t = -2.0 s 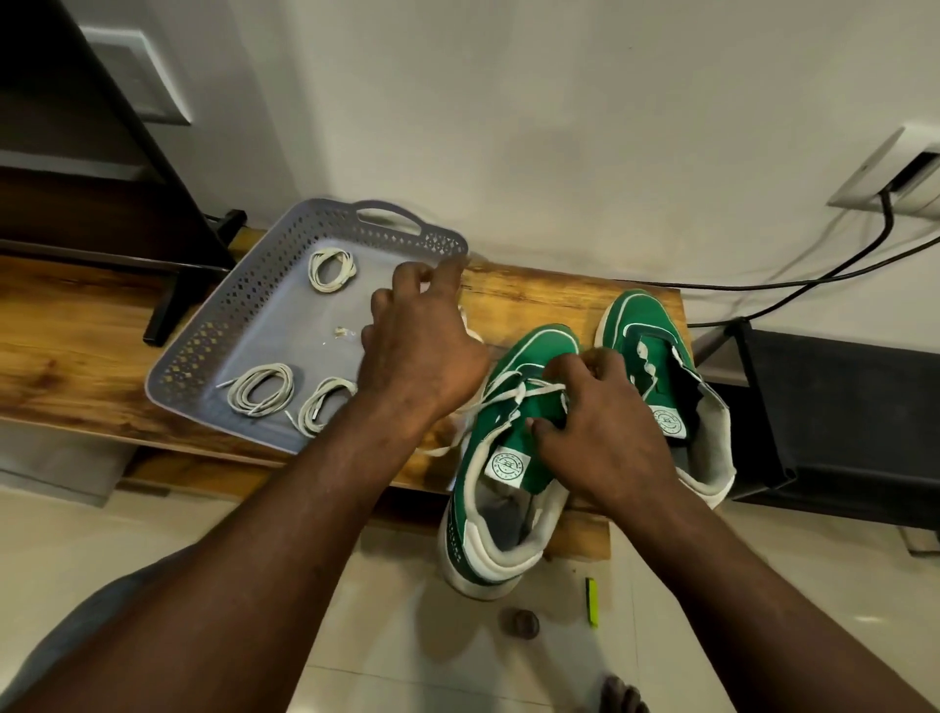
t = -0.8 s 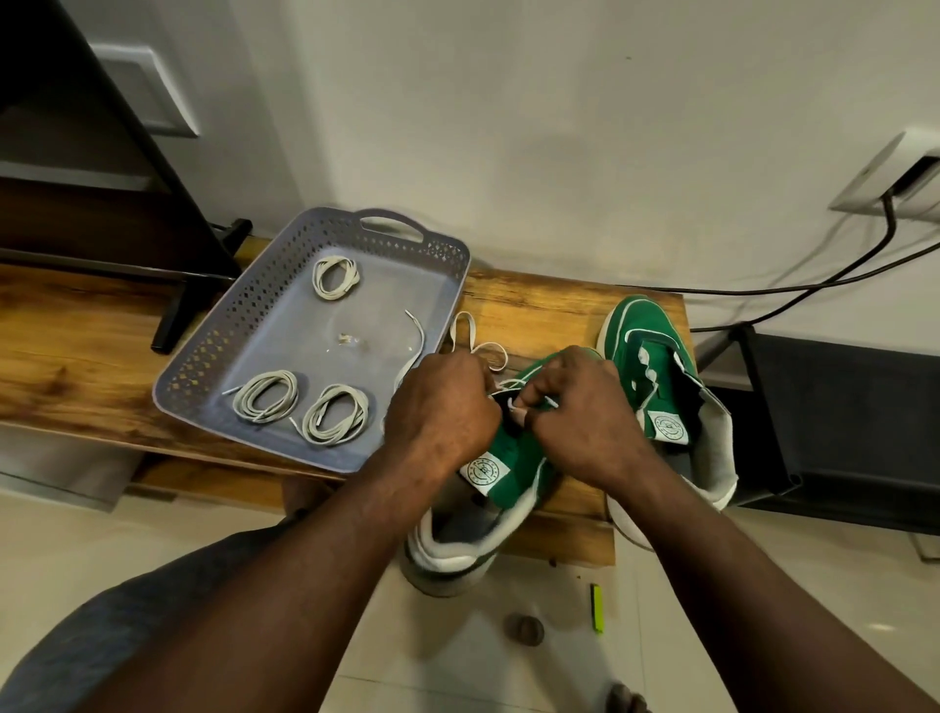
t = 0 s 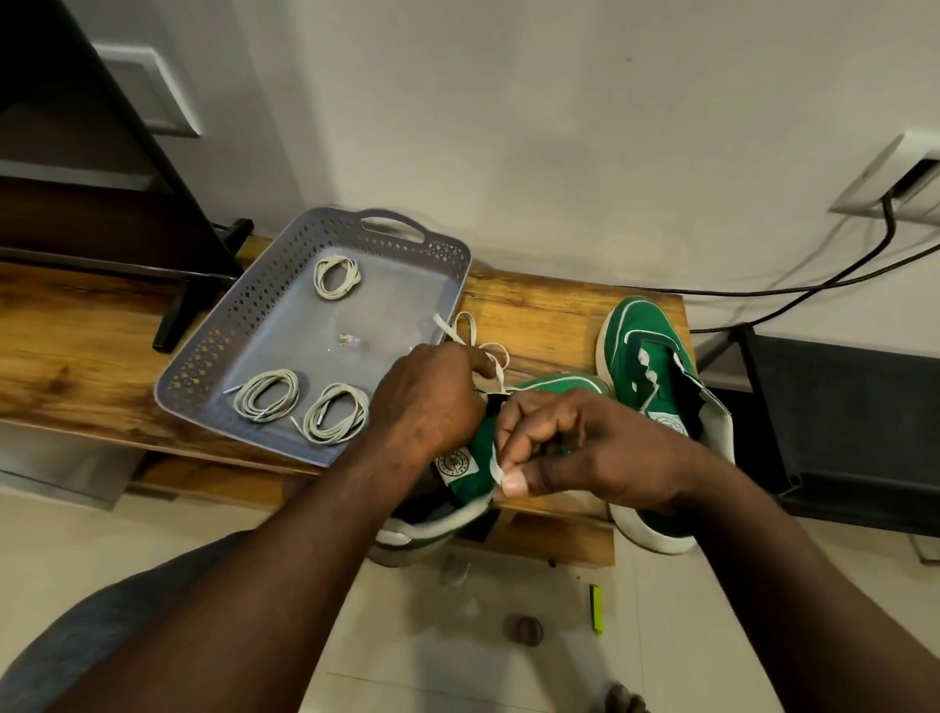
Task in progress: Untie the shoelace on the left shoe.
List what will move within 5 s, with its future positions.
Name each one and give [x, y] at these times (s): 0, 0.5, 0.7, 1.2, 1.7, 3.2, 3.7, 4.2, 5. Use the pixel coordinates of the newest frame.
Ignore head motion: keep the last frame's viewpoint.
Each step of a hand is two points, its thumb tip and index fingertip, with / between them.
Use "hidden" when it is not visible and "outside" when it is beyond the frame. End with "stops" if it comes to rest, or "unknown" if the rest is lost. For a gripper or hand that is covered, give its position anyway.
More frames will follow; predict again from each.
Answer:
green sneaker with white trim: [467, 465] [475, 466] [473, 463] [477, 464] [480, 458] [510, 471] stops
flat white shoelace: [496, 456] [504, 458] [506, 492] [508, 479] [563, 418] [540, 389] [531, 384] [543, 363] [532, 377]
left hand: [483, 393]/[497, 364] [492, 393]/[501, 386] [478, 390]/[495, 379] [484, 386]/[490, 382] [473, 396]/[491, 360] [514, 379]/[493, 398] [534, 387]/[514, 405] [553, 316]/[561, 346] [536, 370]/[534, 379]
right hand: [503, 479]/[504, 485] [496, 434]/[505, 439] [505, 500]/[500, 496] [497, 456]/[503, 457] [597, 343]/[606, 325] [536, 395]/[547, 363] [531, 394]/[548, 359] [543, 393]/[559, 356] [539, 395]/[556, 358]

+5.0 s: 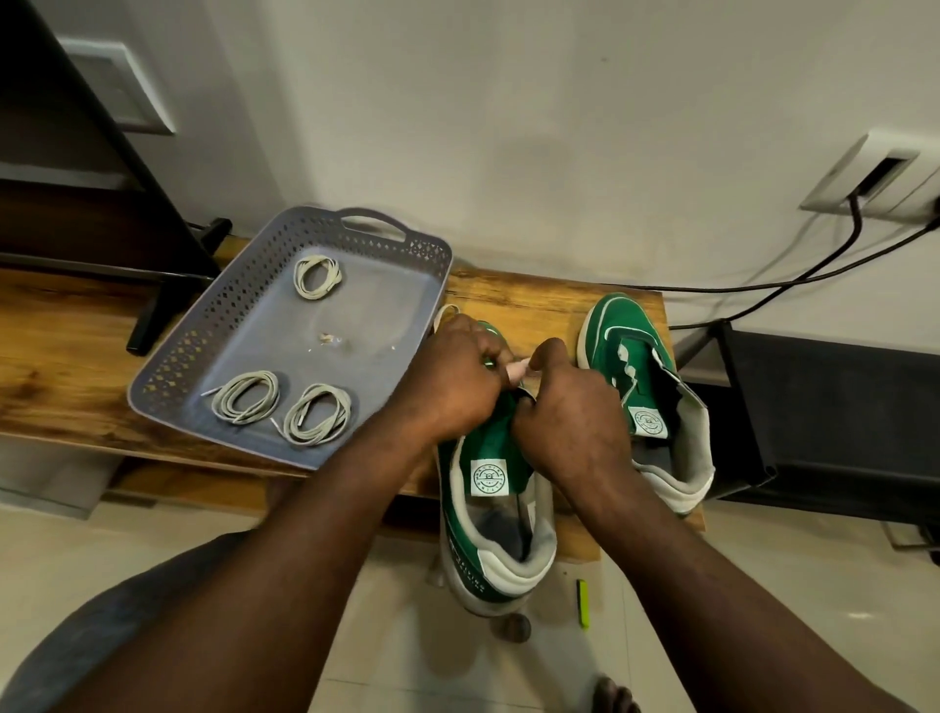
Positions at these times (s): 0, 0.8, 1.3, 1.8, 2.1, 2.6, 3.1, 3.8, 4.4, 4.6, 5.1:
green sneaker with white trim: [493, 466] [487, 465] [484, 464] [494, 455] [488, 445] stops
flat white shoelace: [514, 373] [446, 403] [445, 348] [467, 371] [482, 412] [455, 459] [462, 466] [473, 441] [502, 460] [483, 443] [468, 442]
left hand: [518, 367]/[516, 376] [477, 351]/[452, 359] [465, 413]/[460, 402] [465, 401]/[459, 401] [458, 397]/[456, 373] [472, 390]/[480, 381] [462, 398]/[456, 389] [464, 383]/[458, 382] [458, 389]/[466, 381] [462, 383]/[465, 383] [459, 382]/[452, 377]
right hand: [521, 392]/[538, 354] [512, 399]/[534, 362] [483, 395]/[463, 367] [503, 387]/[485, 380] [509, 430]/[506, 423] [512, 367]/[505, 365] [474, 389]/[480, 356] [493, 364]/[490, 364] [557, 434]/[520, 436] [522, 375]/[510, 377] [502, 408]/[489, 413]

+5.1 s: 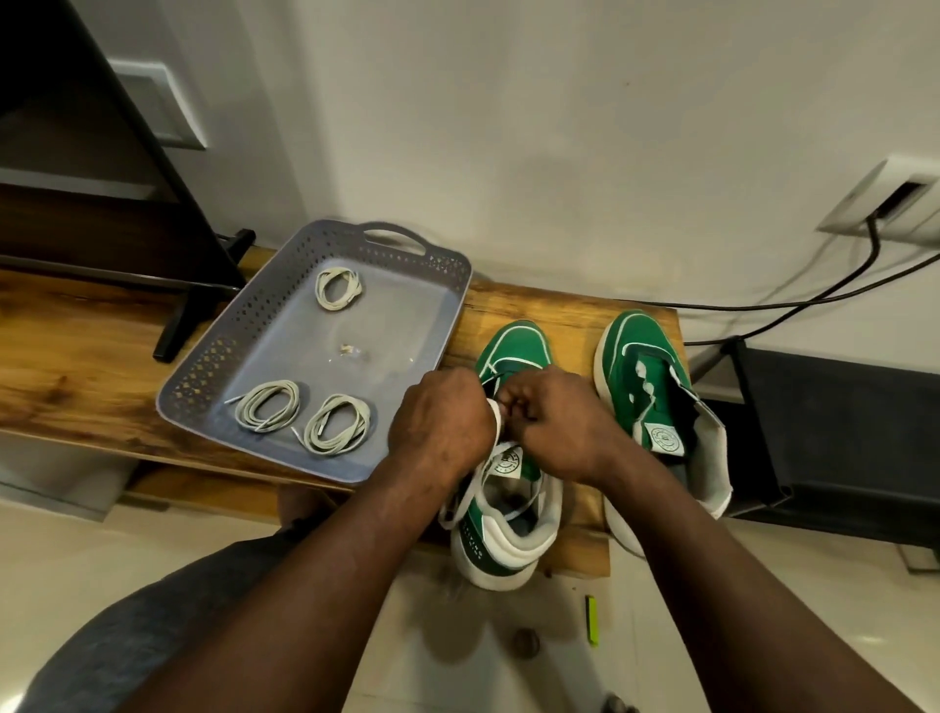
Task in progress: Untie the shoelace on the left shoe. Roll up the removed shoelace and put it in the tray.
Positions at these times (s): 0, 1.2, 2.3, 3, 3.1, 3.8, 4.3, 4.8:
green sneaker with white trim: [508, 454] [552, 434] [552, 452] stops
flat white shoelace: [488, 456] [578, 429] outside [572, 663] [555, 668] [597, 627] [614, 695] [661, 617]
left hand: [479, 396]/[471, 391] [508, 406]/[536, 353] outside [552, 619]/[561, 646] [554, 635]/[562, 664] [566, 589]/[592, 578] [581, 643]/[620, 620] [599, 646]/outside
right hand: [522, 423]/[509, 428] [611, 407]/[594, 390] outside [602, 706]/outside [584, 703]/outside [615, 651]/[550, 706] [598, 675]/[510, 708] [703, 559]/[650, 467]

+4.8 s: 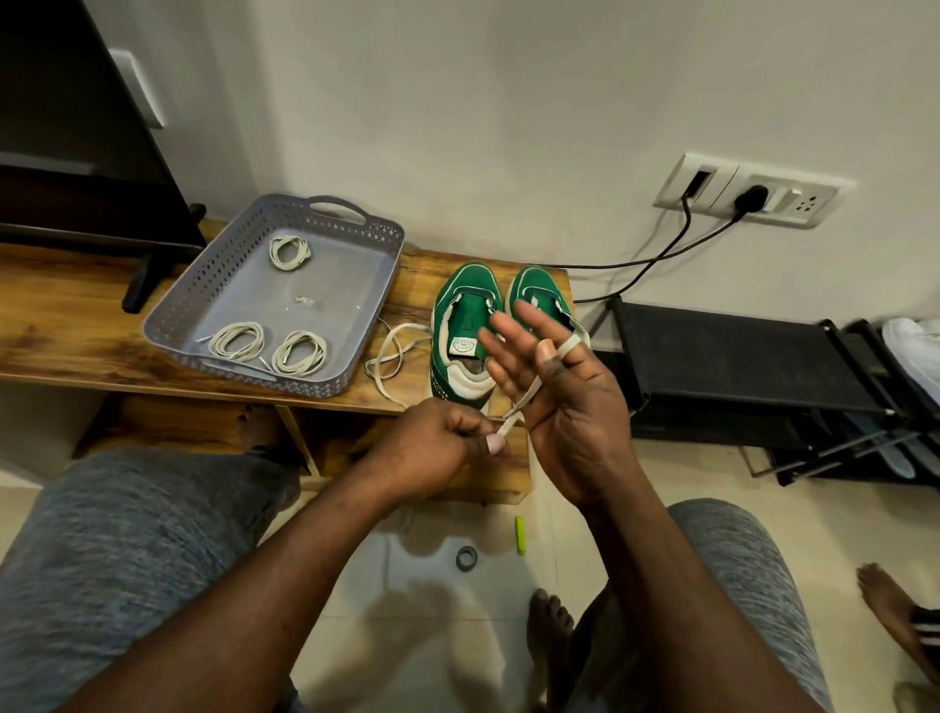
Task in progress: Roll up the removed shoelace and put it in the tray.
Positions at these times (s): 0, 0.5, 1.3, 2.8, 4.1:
flat white shoelace: [526, 397] [475, 397] [447, 400] [520, 403] [478, 428]
left hand: [497, 440]/[503, 462] [477, 407]/[497, 429] [423, 337]/[436, 359] [491, 435]/[502, 458] [454, 411]/[489, 386]
right hand: [539, 345]/[515, 309] [498, 392]/[476, 388] [443, 409]/[434, 460] [552, 342]/[510, 353] [473, 385]/[441, 438]

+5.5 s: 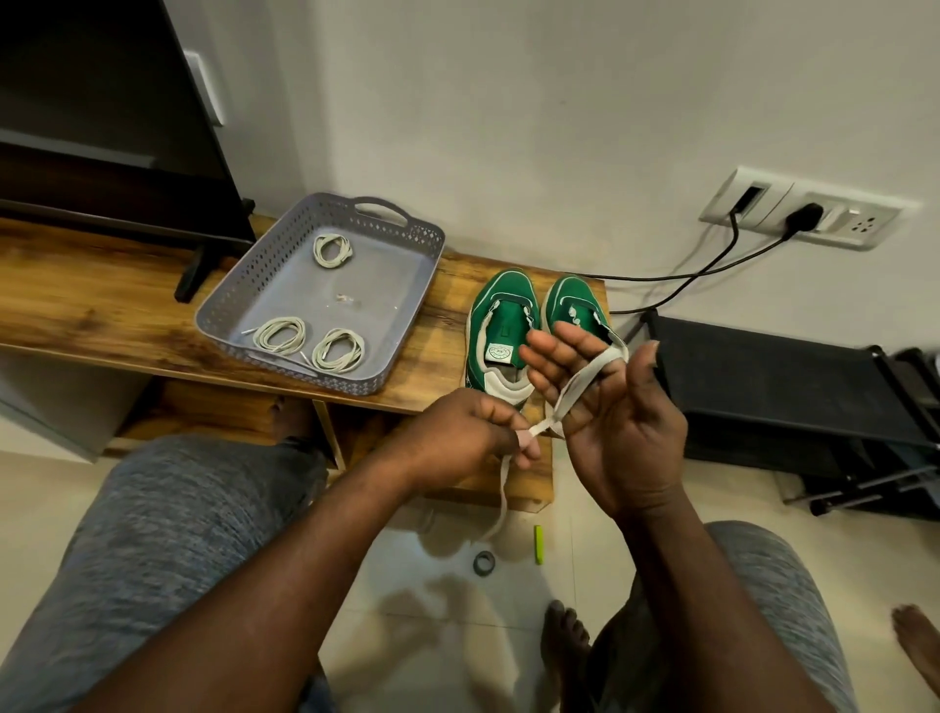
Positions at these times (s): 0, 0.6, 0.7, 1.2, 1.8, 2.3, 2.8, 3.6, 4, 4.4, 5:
flat white shoelace: [577, 388] [480, 413] [483, 414] [508, 423] [519, 429] [585, 388] [488, 416] [558, 414] [574, 406] [576, 391] [541, 392]
left hand: [519, 434]/[535, 451] [456, 359]/[482, 362] [455, 360]/[479, 369] [493, 415]/[530, 395] [499, 391]/[526, 385] [522, 425]/[537, 445] [471, 358]/[493, 369] [517, 413]/[521, 431] [525, 454]/[514, 480] [542, 424]/[549, 418] [532, 415]/[538, 407]
right hand: [643, 337]/[552, 327] [476, 425]/[461, 468] [478, 425]/[456, 468] [519, 393]/[486, 434] [514, 393]/[476, 450] [660, 339]/[556, 327] [465, 421]/[456, 448] [591, 360]/[545, 366] [618, 366]/[574, 345] [652, 364]/[555, 350] [601, 366]/[505, 371]

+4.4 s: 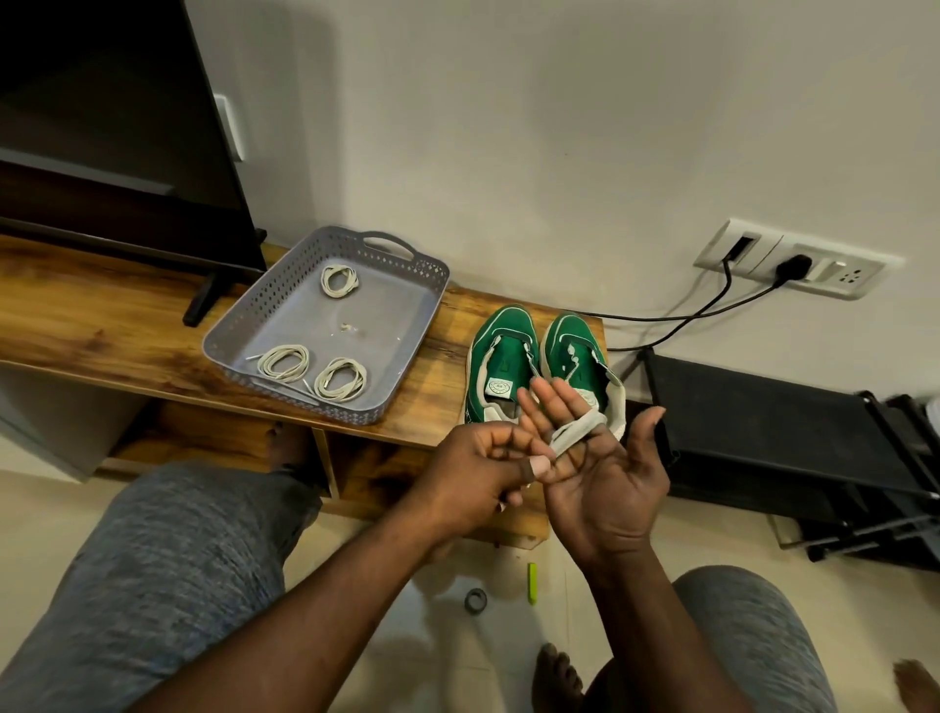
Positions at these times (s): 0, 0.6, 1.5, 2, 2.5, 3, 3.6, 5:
flat white shoelace: [574, 431] [540, 430] [528, 434] [521, 432] [510, 423] [510, 421] [523, 426] [399, 296]
left hand: [541, 463]/[548, 457] [531, 453]/[536, 445] [525, 449]/[512, 453] [510, 439]/[515, 414] [492, 416]/[504, 402] [495, 424]/[507, 406] [495, 449]/[507, 422] [392, 286]/[386, 287]
right hand: [648, 407]/[554, 389] [599, 407]/[505, 407] [601, 407]/[496, 404] [555, 391]/[508, 397] [508, 422]/[474, 422] [524, 411]/[490, 413] [562, 399]/[508, 411] [414, 284]/[418, 263]

